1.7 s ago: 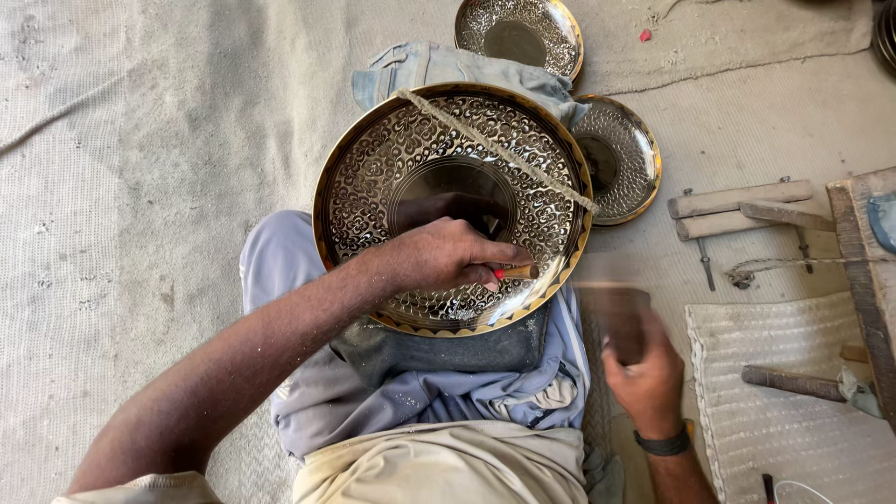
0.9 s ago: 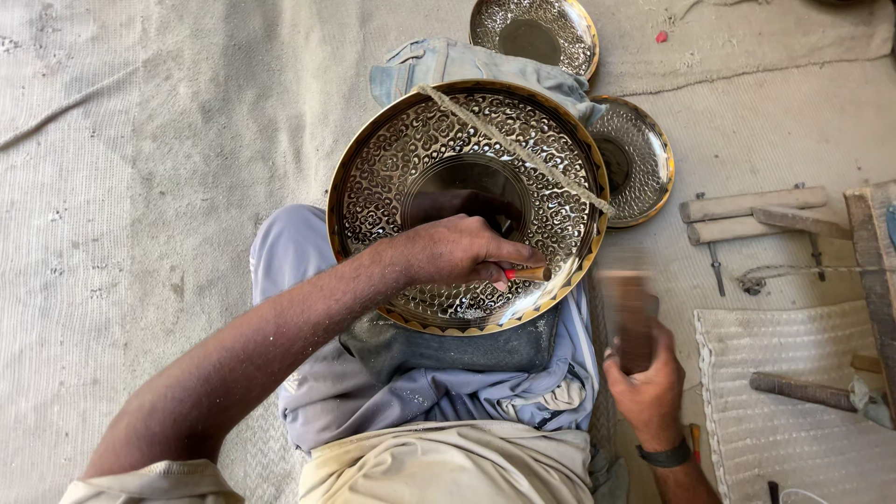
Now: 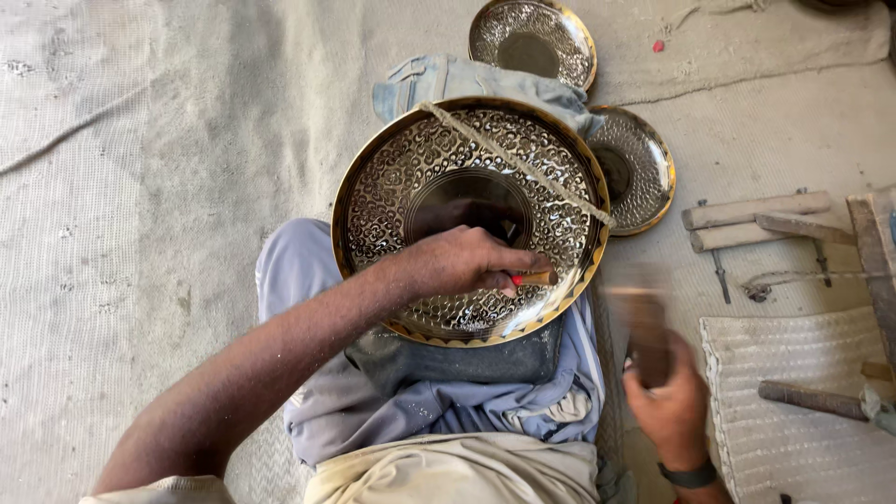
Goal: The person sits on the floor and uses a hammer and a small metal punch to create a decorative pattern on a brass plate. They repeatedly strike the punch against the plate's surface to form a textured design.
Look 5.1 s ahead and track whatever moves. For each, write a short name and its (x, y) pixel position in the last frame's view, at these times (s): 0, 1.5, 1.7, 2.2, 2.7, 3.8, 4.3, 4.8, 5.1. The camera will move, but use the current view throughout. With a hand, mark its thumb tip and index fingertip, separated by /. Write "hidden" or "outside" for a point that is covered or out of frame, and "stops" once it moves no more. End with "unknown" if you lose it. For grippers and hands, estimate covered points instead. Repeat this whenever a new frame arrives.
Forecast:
wooden stick mallet: (645, 333) (664, 308) (653, 310) (661, 317) (635, 302) (604, 314) (691, 321) (614, 305) (648, 284)
small punch with red band: (529, 279) (514, 283) (512, 282) (513, 283) (511, 275) (505, 282) (503, 280) (491, 272) (493, 273)
left hand: (517, 291)/(555, 261) (501, 300)/(537, 268) (500, 301)/(536, 267) (500, 301)/(534, 271) (501, 293)/(527, 254) (495, 304)/(525, 269) (495, 295)/(522, 260) (482, 289)/(504, 251) (482, 289)/(506, 257)
right hand: (626, 361)/(661, 329) (619, 350)/(646, 307) (611, 351)/(640, 318) (619, 359)/(646, 315) (617, 351)/(642, 309) (610, 346)/(640, 305) (628, 344)/(652, 314) (605, 341)/(631, 293) (608, 334)/(631, 287)

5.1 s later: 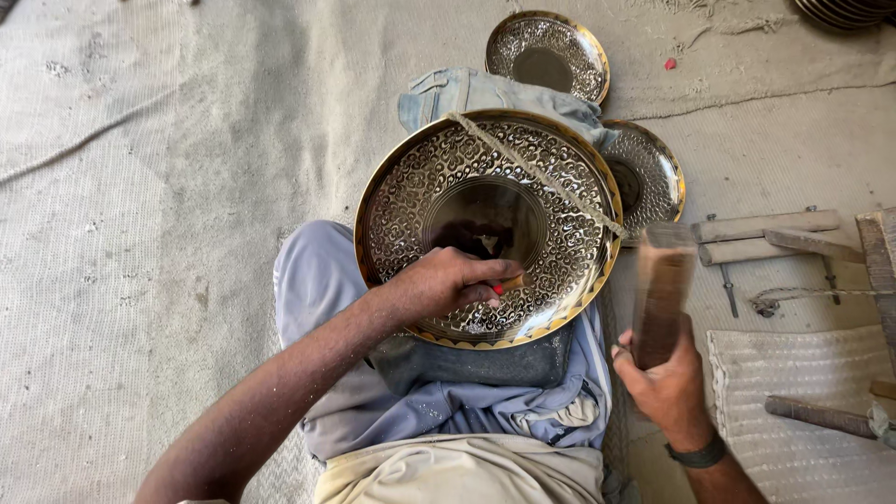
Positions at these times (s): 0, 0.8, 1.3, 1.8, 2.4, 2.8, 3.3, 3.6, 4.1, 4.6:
wooden stick mallet: (659, 301) (612, 328) (633, 308) (659, 316) (596, 338) (604, 337) (668, 336) (619, 348) (684, 355) (620, 355)
small punch with red band: (507, 286) (505, 285) (502, 283) (506, 294) (506, 294) (507, 296) (503, 302) (502, 308) stops
left hand: (495, 301)/(519, 270) (494, 301)/(524, 271) (493, 299)/(520, 268) (494, 311)/(519, 278) (495, 310)/(524, 278) (496, 313)/(524, 280) (493, 319)/(522, 288) (493, 328)/(518, 292) (491, 336)/(525, 306) (493, 331)/(522, 299)
right hand: (618, 348)/(643, 303) (619, 364)/(642, 320) (617, 362)/(643, 318) (614, 361)/(632, 320) (615, 365)/(644, 320) (609, 373)/(629, 332) (616, 368)/(640, 333) (609, 389)/(634, 349) (607, 384)/(623, 362) (608, 389)/(631, 347)

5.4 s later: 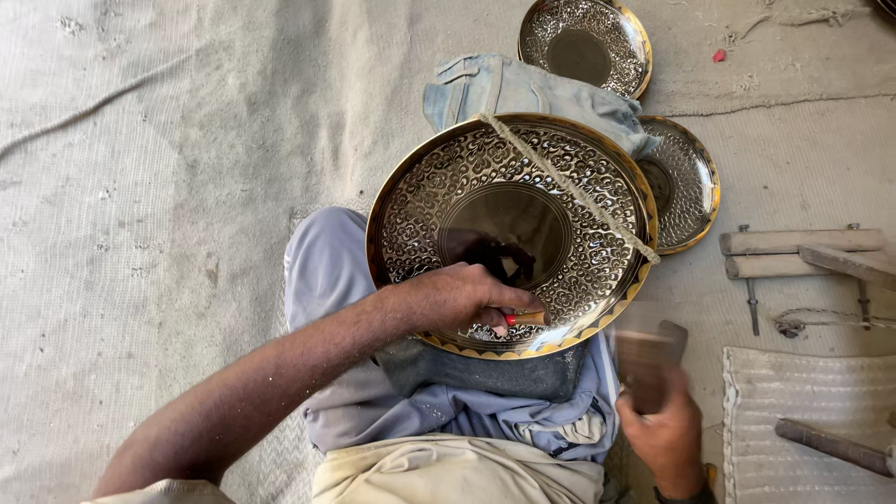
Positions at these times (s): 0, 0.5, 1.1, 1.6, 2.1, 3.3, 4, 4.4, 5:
wooden stick mallet: (644, 367) (625, 360) (570, 284) (553, 259) (558, 271) (544, 235) (553, 263) (578, 278) (552, 261)
small punch with red band: (522, 319) (514, 303) (428, 296) (431, 297) (428, 312) (434, 290) (442, 293) (439, 299) (440, 286)
left hand: (508, 330)/(546, 308) (504, 312)/(533, 284) (444, 306)/(425, 283) (448, 308)/(431, 287) (448, 307)/(428, 276) (446, 306)/(433, 278) (454, 313)/(443, 284) (449, 304)/(437, 276) (449, 305)/(436, 274)
right hand: (620, 391)/(649, 363) (614, 401)/(651, 362) (591, 312)/(558, 232) (594, 273)/(541, 218) (586, 275)/(535, 224) (572, 277)/(547, 211) (591, 305)/(565, 234) (585, 303)/(556, 232) (580, 303)/(573, 227)

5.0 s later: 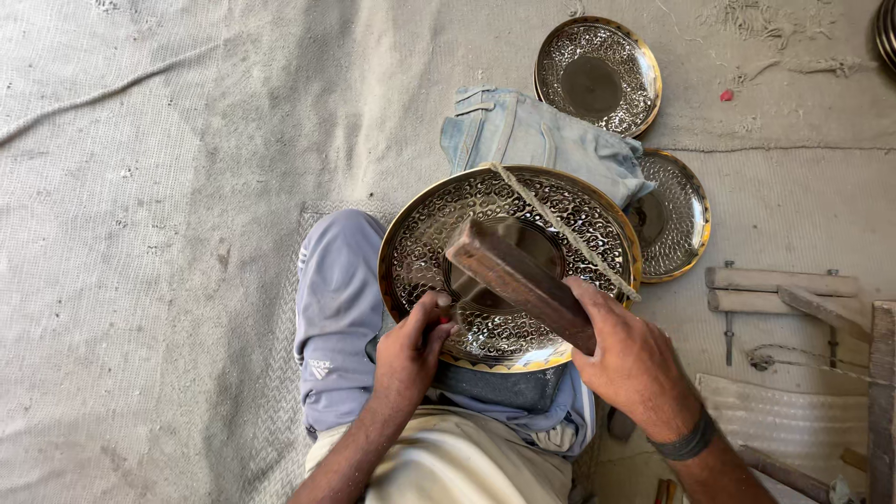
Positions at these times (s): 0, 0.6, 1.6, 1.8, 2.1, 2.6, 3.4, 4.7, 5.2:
wooden stick mallet: (549, 301) (546, 301) (568, 335) (614, 309) (632, 286) (624, 350) (599, 330) (602, 327) (584, 350)
small punch with red band: (444, 309) (444, 304) (439, 316) (409, 297) (450, 301) (481, 305) (484, 307) (482, 309) (480, 314)
left hand: (451, 327)/(441, 298) (451, 324)/(443, 290) (442, 321)/(436, 292) (422, 309)/(416, 288) (459, 320)/(455, 287) (478, 323)/(489, 289) (477, 327)/(491, 291) stops
right hand: (571, 343)/(570, 273) (564, 344)/(568, 279) (575, 349)/(573, 292) (581, 348)/(634, 312) (598, 323)/(644, 293) (587, 385)/(619, 349) (589, 376)/(611, 324) (587, 370)/(607, 328) (594, 376)/(611, 321)

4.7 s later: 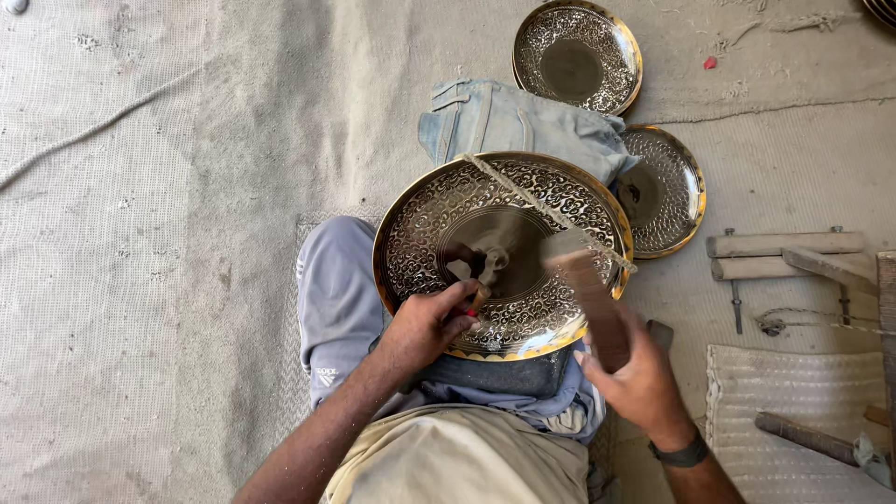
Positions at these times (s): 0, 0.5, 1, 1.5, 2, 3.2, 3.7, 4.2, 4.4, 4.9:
wooden stick mallet: (596, 311) (580, 335) (581, 310) (610, 311) (627, 309) (577, 332) (609, 325) (711, 314) (624, 297) (622, 339)
small punch with red band: (476, 302) (474, 308) (477, 300) (477, 302) (476, 301) (478, 303) (475, 305) (497, 304) (499, 301) (499, 309)
left hand: (472, 324)/(477, 289) (477, 326)/(482, 289) (475, 325)/(480, 286) (476, 321)/(481, 284) (473, 322)/(483, 283) (475, 320)/(487, 284) (485, 319)/(481, 282) (501, 325)/(503, 286) stops
right hand: (586, 355)/(602, 311) (593, 360)/(604, 304) (591, 361)/(606, 304) (596, 356)/(612, 307) (586, 354)/(603, 312) (587, 374)/(604, 319) (588, 377)/(613, 334) (618, 356)/(646, 312) (624, 349)/(637, 296) (635, 365)/(648, 303)

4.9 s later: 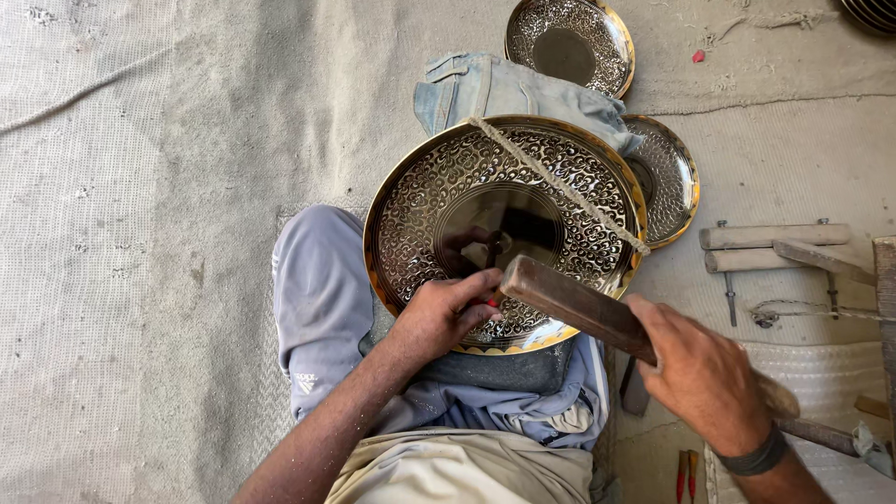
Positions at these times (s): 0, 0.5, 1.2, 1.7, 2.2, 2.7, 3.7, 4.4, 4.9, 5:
wooden stick mallet: (619, 328) (612, 331) (615, 333) (610, 333) (611, 336) (638, 331) (619, 318) (633, 334) (647, 320) (627, 331)
small punch with red band: (494, 298) (496, 299) (497, 299) (496, 301) (497, 302) (519, 298) (523, 294) (523, 292) (516, 282) (517, 285)
left hand: (497, 314)/(502, 273) (499, 317)/(506, 276) (497, 317)/(508, 277) (497, 318)/(507, 279) (495, 316)/(506, 279) (510, 316)/(532, 277) (511, 313)/(534, 280) (512, 314)/(537, 277) (513, 303)/(527, 263) (513, 307)/(525, 265)
right hand: (633, 354)/(643, 290) (627, 361)/(642, 296) (623, 360)/(644, 309) (628, 358)/(646, 306) (625, 371)/(641, 313) (629, 370)/(659, 326) (630, 366)/(649, 325) (632, 371)/(668, 329) (624, 375)/(658, 332) (622, 372)/(655, 327)

